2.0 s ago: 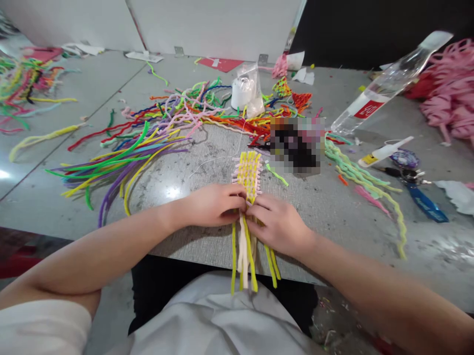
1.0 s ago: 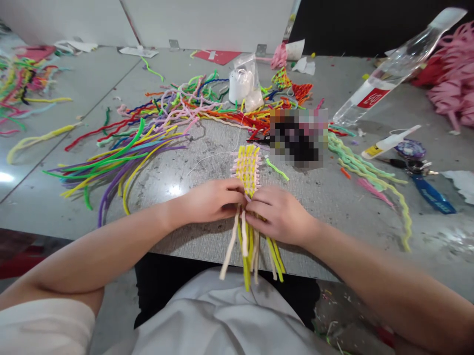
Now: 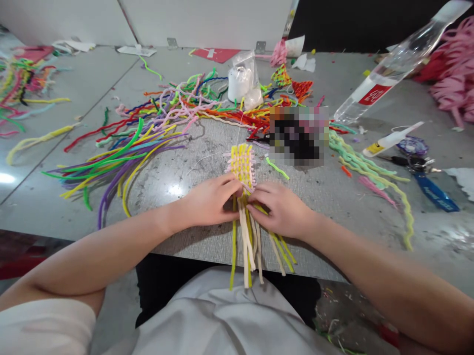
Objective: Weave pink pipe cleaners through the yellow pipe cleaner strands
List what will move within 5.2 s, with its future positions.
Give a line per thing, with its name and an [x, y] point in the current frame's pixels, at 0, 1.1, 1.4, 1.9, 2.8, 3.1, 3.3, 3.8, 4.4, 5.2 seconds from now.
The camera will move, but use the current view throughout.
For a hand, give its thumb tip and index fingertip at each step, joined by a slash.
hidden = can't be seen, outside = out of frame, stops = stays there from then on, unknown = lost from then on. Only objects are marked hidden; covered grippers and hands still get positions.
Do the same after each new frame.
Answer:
left hand: [243, 212]/[237, 200] [239, 211]/[242, 203] [241, 213]/[244, 205] [246, 213]/[252, 210] [245, 211]/[251, 207] [247, 211]/[248, 209] [247, 211]/[248, 207] [247, 211]/[246, 204] [245, 212]/[246, 204] [245, 212]/[244, 208]
right hand: [248, 206]/[250, 209] [249, 216]/[254, 214] [254, 221]/[258, 221] [252, 217]/[262, 220] [254, 216]/[261, 221] [252, 213]/[255, 220] [262, 202]/[260, 205] [252, 207]/[261, 209] [255, 205]/[264, 214] [249, 215]/[256, 217]

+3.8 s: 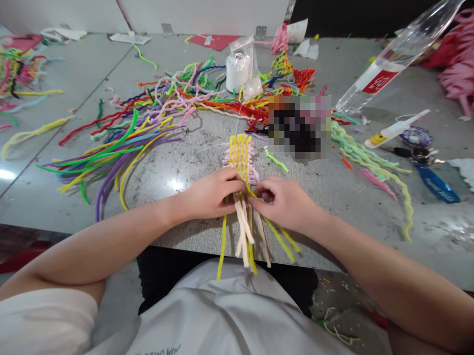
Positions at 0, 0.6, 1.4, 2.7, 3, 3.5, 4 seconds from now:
left hand: [245, 204]/[244, 197] [243, 204]/[244, 197] [242, 205]/[242, 201] [244, 203]/[241, 196] [240, 197]/[245, 196] [244, 195]/[243, 192] [244, 190]/[246, 193]
right hand: [250, 200]/[259, 202] [253, 198]/[262, 206] [247, 208]/[254, 210] [255, 216]/[259, 223] [252, 210]/[258, 217] [250, 195]/[255, 206] [251, 201]/[257, 209]

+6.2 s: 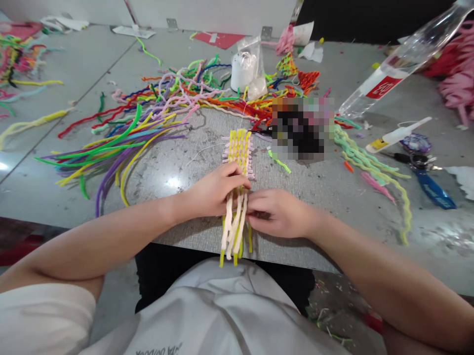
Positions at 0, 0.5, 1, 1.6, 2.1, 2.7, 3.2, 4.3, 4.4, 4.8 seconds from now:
left hand: [245, 201]/[249, 192] [237, 200]/[228, 197] [226, 197]/[225, 199] [226, 192]/[228, 195] [227, 201]/[229, 205] [227, 196]/[228, 199] [227, 195]/[226, 196] [232, 191]/[231, 191] [232, 190]/[232, 190] [231, 187]/[228, 190]

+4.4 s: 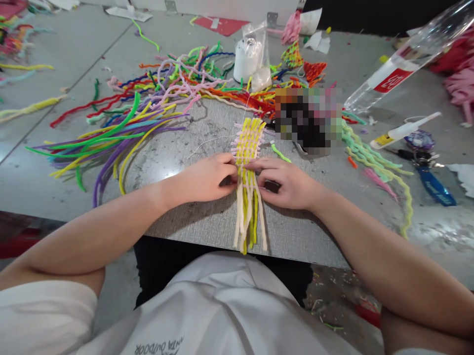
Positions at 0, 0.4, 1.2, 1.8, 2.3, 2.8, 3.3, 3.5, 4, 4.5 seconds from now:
yellow and pink woven pipe cleaner piece: [247, 170] [245, 169] [245, 168] [245, 168] [245, 167] [245, 167] [245, 167] [244, 172] [244, 171] [243, 179]
left hand: [234, 184]/[233, 185] [233, 181]/[229, 184] [232, 179]/[231, 182] [231, 178]/[229, 180] [233, 174]/[230, 179] [234, 173]/[230, 177] [234, 173]/[232, 176] [233, 179]/[230, 182] [238, 174]/[235, 176] [238, 185]/[239, 185]
right hand: [257, 190]/[262, 194] [256, 182]/[264, 188] [257, 184]/[260, 185] [256, 182]/[260, 183] [255, 177]/[259, 180] [255, 175]/[257, 179] [254, 175]/[255, 178] [255, 180]/[257, 184] [254, 176]/[253, 180] [245, 184]/[248, 189]

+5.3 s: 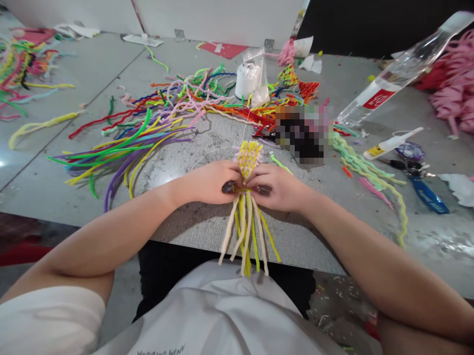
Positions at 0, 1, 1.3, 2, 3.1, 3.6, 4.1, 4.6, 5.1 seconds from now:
left hand: [237, 192]/[240, 193] [233, 193]/[230, 196] [233, 191]/[230, 195] [233, 190]/[233, 191] stops
right hand: [251, 192]/[246, 195] [254, 193]/[259, 198] [253, 192]/[261, 196] [248, 191]/[245, 192] stops

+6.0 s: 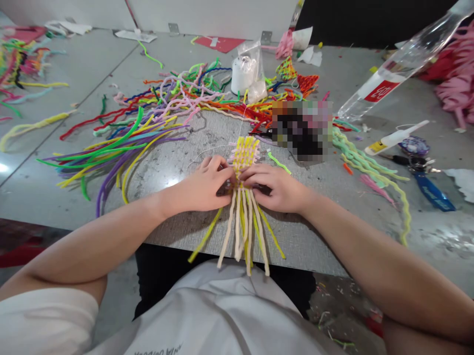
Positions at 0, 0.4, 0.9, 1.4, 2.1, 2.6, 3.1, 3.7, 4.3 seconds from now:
left hand: [229, 195]/[230, 185] [235, 194]/[231, 186] [232, 196]/[231, 185] [233, 193]/[230, 185] [237, 193]/[232, 185] [236, 202]/[231, 185] [232, 201]/[230, 186] [236, 198]/[231, 187] [230, 187]/[234, 187]
right hand: [252, 192]/[243, 194] [251, 194]/[241, 190] [251, 193]/[249, 197] [239, 203]/[235, 200] [244, 208]/[236, 208] [246, 211]/[235, 211] [246, 213]/[235, 210] [248, 204]/[242, 200] [250, 188]/[241, 185]

